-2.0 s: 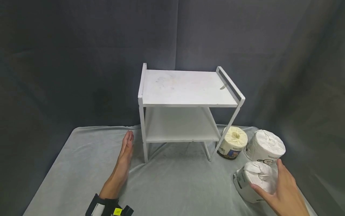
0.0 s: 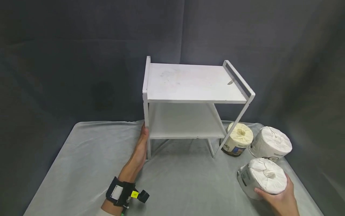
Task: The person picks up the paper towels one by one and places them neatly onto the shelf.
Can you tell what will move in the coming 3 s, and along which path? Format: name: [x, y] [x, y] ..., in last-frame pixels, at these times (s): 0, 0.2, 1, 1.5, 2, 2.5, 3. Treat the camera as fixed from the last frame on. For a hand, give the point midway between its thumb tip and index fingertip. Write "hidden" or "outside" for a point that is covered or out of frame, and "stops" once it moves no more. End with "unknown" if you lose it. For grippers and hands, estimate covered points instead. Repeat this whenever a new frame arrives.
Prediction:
white wrapped paper roll: [261, 178] [260, 177] [261, 177] [262, 175] [257, 169] [249, 163] [235, 154]
right hand: [261, 174] [256, 172] [257, 171] [259, 171] [255, 166] [252, 159] [240, 151]

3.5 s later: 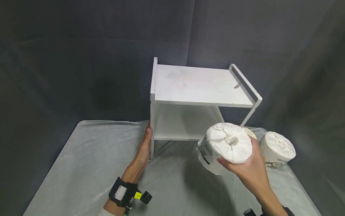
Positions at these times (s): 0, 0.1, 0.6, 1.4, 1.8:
white wrapped paper roll: [224, 148] [221, 146] [207, 131] [193, 122] [184, 118]
right hand: [227, 145] [224, 142] [211, 128] [196, 115] [189, 109]

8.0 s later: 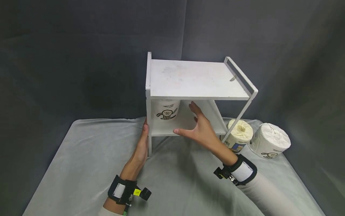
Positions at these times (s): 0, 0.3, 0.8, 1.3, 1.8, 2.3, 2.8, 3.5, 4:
right hand: [183, 115] [189, 124] [206, 140] [225, 152] [253, 153] [269, 156] [276, 156] [281, 152] [282, 148]

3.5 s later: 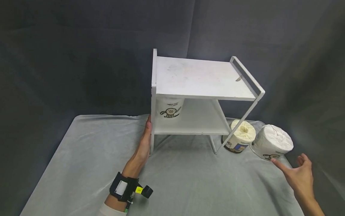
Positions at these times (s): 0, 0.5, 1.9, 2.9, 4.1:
right hand: [283, 154] [284, 150] [281, 141] [271, 136] [272, 136]

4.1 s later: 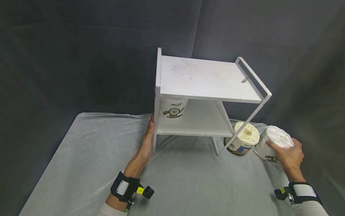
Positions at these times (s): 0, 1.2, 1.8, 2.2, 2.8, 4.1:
white wrapped paper roll: [273, 144] [277, 146] [281, 149] [282, 151] [279, 154] [273, 161]
right hand: [276, 139] [280, 140] [285, 144] [286, 145] [281, 147] [276, 154]

